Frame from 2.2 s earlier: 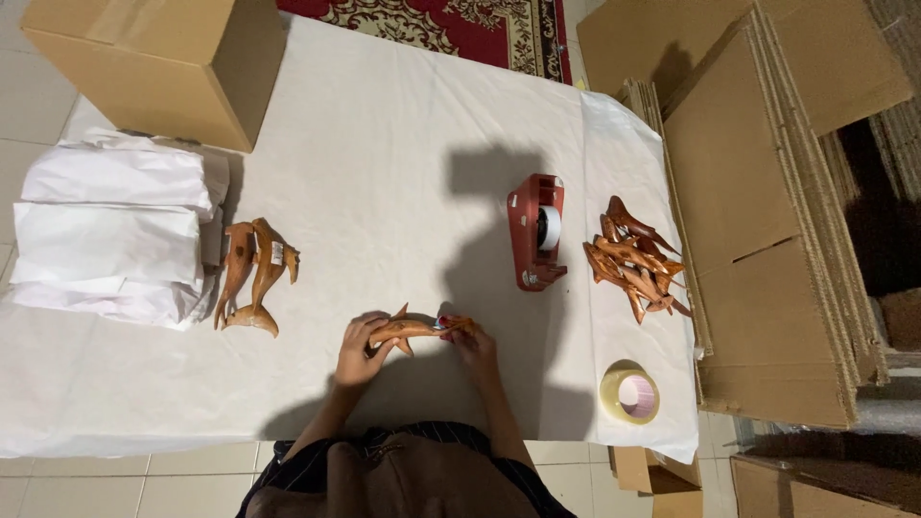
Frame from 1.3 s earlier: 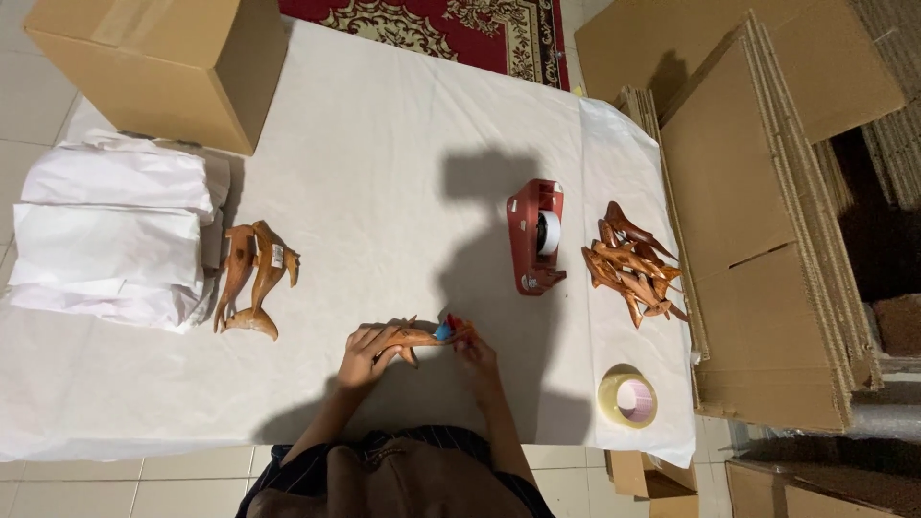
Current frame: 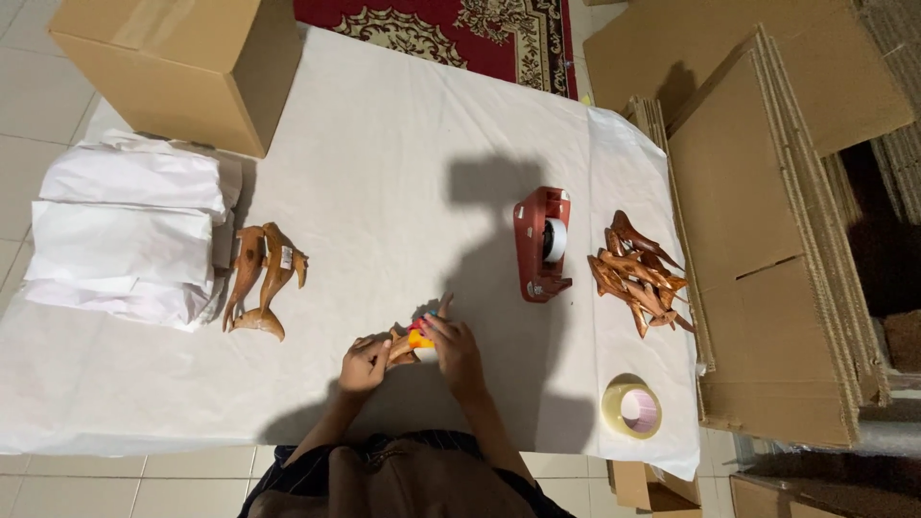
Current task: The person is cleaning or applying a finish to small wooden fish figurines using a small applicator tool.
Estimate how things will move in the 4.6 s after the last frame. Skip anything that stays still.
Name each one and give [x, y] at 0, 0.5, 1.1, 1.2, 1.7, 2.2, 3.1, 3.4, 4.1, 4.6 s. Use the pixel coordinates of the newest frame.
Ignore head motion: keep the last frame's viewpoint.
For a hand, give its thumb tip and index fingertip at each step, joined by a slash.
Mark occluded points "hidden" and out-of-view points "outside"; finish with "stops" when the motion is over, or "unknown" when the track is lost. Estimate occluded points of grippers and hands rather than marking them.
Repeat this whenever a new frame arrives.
wooden hammerhead shark figurine: [404, 344] [418, 347] [422, 345] [423, 346] [423, 349] [422, 350] [419, 334] stops
small multicolored cloth: [422, 334] [444, 325] [463, 328] [466, 329] [465, 320] [449, 322] [469, 330] [493, 321] [450, 317] [465, 317]
left hand: [390, 342]/[390, 356] [409, 351]/[401, 340] [405, 350]/[400, 343] [405, 349]/[401, 343] [405, 352]/[400, 346] [405, 350]/[400, 344] [401, 349]/[397, 330] stops
right hand: [431, 337]/[421, 324] [452, 335]/[446, 321] [466, 330]/[464, 321] [474, 332]/[468, 325] [474, 317]/[463, 312] [460, 328]/[448, 319] [467, 323]/[479, 346] [495, 317]/[497, 337] [457, 319]/[452, 311] [451, 323]/[466, 315]

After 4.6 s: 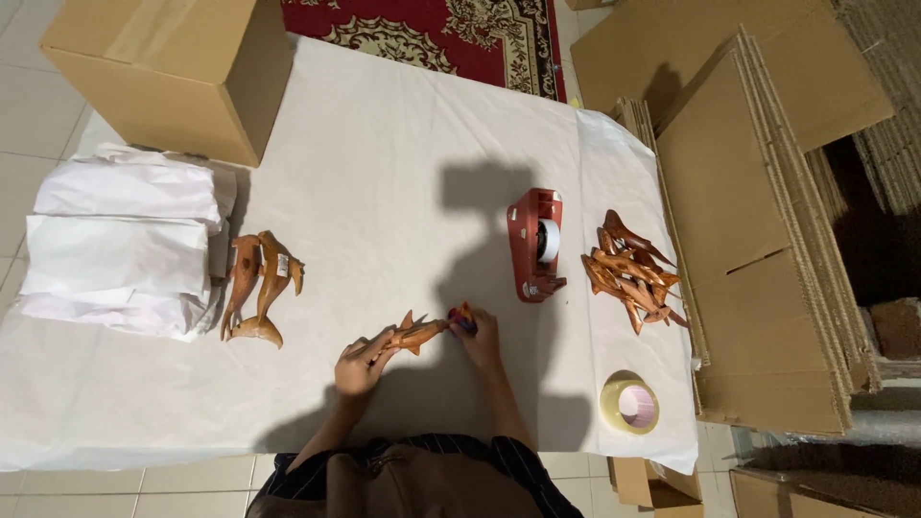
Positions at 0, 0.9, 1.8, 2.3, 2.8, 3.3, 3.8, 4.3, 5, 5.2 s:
wooden hammerhead shark figurine: [417, 335] [417, 335] [415, 334] [418, 340] [419, 336] [408, 328] [394, 335] [397, 334] [402, 333] [393, 333]
small multicolored cloth: [460, 318] [458, 321] [452, 322] [464, 334] [479, 328] [447, 311] [406, 327] [407, 329] [419, 322] [409, 324]
right hand: [447, 324]/[462, 316] [446, 323]/[463, 309] [449, 320]/[461, 309] [459, 326]/[465, 328] [470, 322]/[482, 325] [451, 316]/[460, 297] [409, 330]/[406, 316] [412, 334]/[409, 320] [425, 315]/[418, 315] [406, 329]/[406, 313]

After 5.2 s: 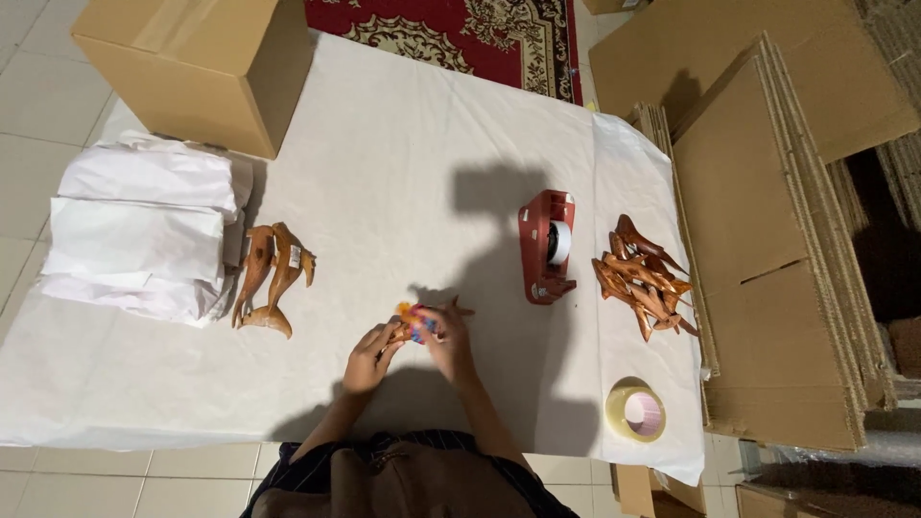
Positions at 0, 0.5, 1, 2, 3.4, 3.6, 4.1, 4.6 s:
wooden hammerhead shark figurine: [401, 329] [401, 328] [414, 327] [414, 328] [391, 343] [394, 343] [396, 353] [397, 350]
small multicolored cloth: [417, 321] [398, 324] [433, 304] [440, 306] [409, 340] [419, 340] [404, 337] [415, 344]
left hand: [403, 344]/[395, 322] [402, 344]/[395, 327] [403, 345]/[396, 323] [403, 343]/[396, 322] [379, 348]/[385, 331] [382, 349]/[385, 333] stops
right hand: [414, 326]/[415, 310] [408, 331]/[405, 324] [435, 300]/[435, 300] [444, 307]/[442, 290] [412, 342]/[408, 336] [426, 342]/[420, 340] [410, 338]/[399, 323] [415, 339]/[414, 327]

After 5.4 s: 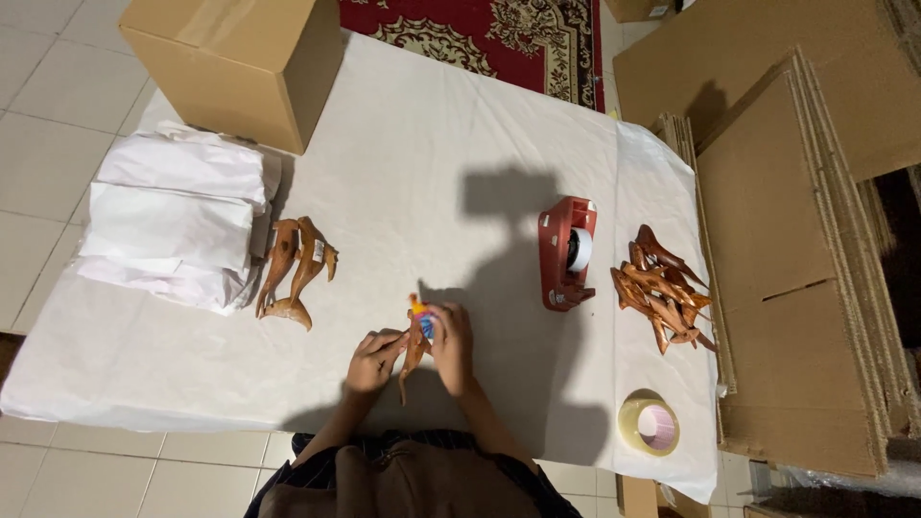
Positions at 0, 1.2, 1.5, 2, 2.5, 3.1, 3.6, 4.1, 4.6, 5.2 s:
wooden hammerhead shark figurine: [414, 347] [411, 336] [413, 341] [416, 344] [409, 333] [431, 346] [430, 340] [434, 351] [432, 348] [422, 345]
small multicolored cloth: [424, 319] [428, 345] [435, 333] [437, 332] [411, 374] [452, 331] [477, 316] [460, 338] [481, 332] [461, 329]
left hand: [403, 348]/[409, 338] [395, 332]/[396, 345] [406, 352]/[404, 342] [402, 352]/[412, 348] [388, 348]/[394, 362] [413, 354]/[415, 368] [408, 351]/[414, 365] [413, 359]/[417, 367] [415, 369]/[420, 343] [409, 367]/[415, 337]
right hand: [436, 317]/[428, 309] [426, 348]/[425, 340] [446, 342]/[444, 325] [442, 332]/[439, 318] [419, 362]/[410, 356] [460, 328]/[458, 316] [495, 320]/[480, 321] [461, 337]/[467, 342] [481, 334]/[484, 331] [452, 339]/[457, 320]

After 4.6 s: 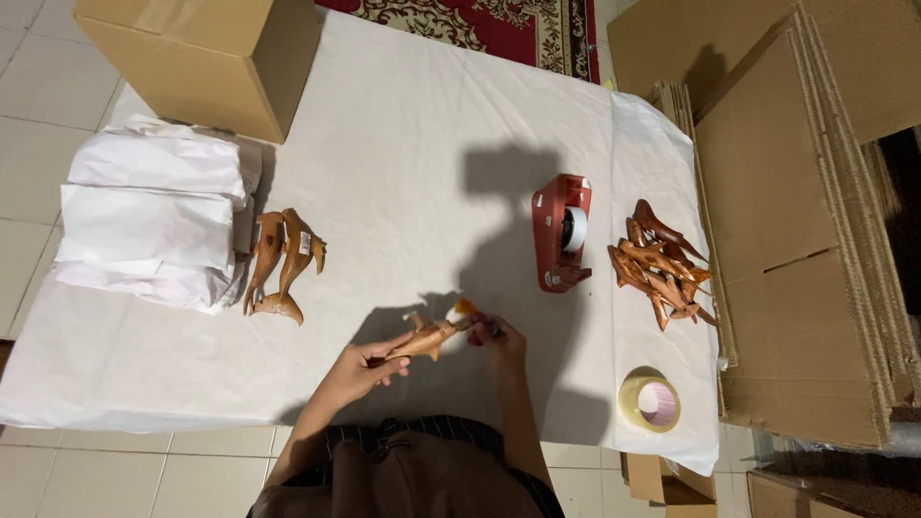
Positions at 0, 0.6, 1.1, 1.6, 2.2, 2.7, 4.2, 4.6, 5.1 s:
wooden hammerhead shark figurine: [423, 341] [414, 338] [422, 346] [423, 347] [419, 346] [424, 344] [447, 323] [427, 330] [417, 314]
small multicolored cloth: [473, 321] [453, 319] [465, 330] [444, 338] [447, 356] [450, 344] [475, 336] [465, 327] [471, 300]
left hand: [407, 363]/[411, 336] [401, 361]/[406, 330] [411, 359]/[413, 348] [410, 360]/[413, 344] [406, 360]/[406, 341] [404, 364]/[404, 349] [453, 320]/[427, 271] [413, 331]/[414, 324] [420, 325]/[411, 308]
right hand: [474, 323]/[477, 320] [445, 330]/[449, 310] [470, 320]/[470, 316] [449, 333]/[448, 324] [451, 328]/[450, 346] [452, 332]/[445, 321] [477, 316]/[469, 321] [455, 320]/[457, 321] [474, 309]/[484, 290]

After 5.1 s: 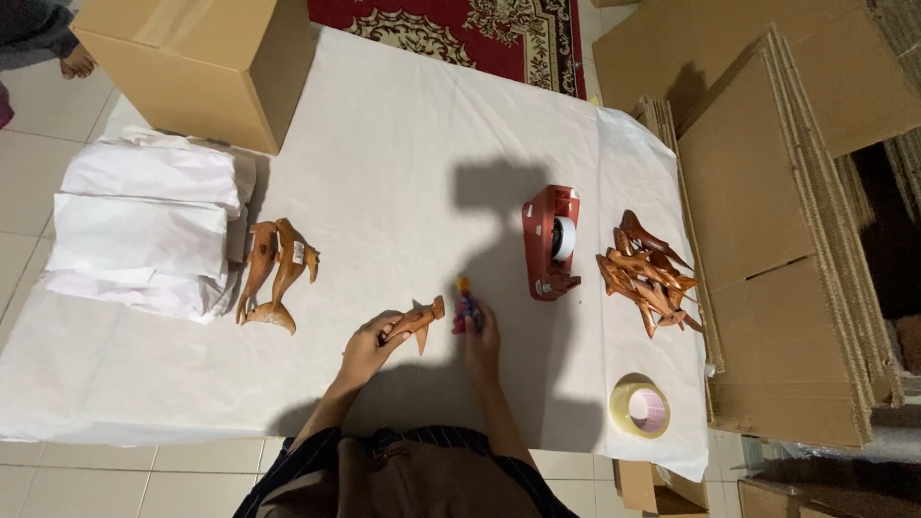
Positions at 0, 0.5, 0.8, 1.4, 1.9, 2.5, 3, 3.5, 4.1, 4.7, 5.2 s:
wooden hammerhead shark figurine: [412, 321] [409, 325] [411, 322] [412, 324] [411, 324] [412, 323] [413, 323] [414, 322] [414, 324] [422, 295] [428, 295]
small multicolored cloth: [465, 307] [437, 312] [444, 325] [441, 313] [443, 322] [438, 324] [443, 329] [444, 324] [444, 336] [469, 299] [429, 308]
right hand: [468, 316]/[478, 297] [440, 329]/[435, 316] [444, 332]/[437, 327] [438, 318]/[434, 307] [438, 322]/[437, 315] [435, 315]/[434, 308] [442, 323]/[439, 315] [444, 319]/[443, 311] [441, 329]/[439, 323] [468, 297]/[469, 283] [424, 324]/[415, 317]

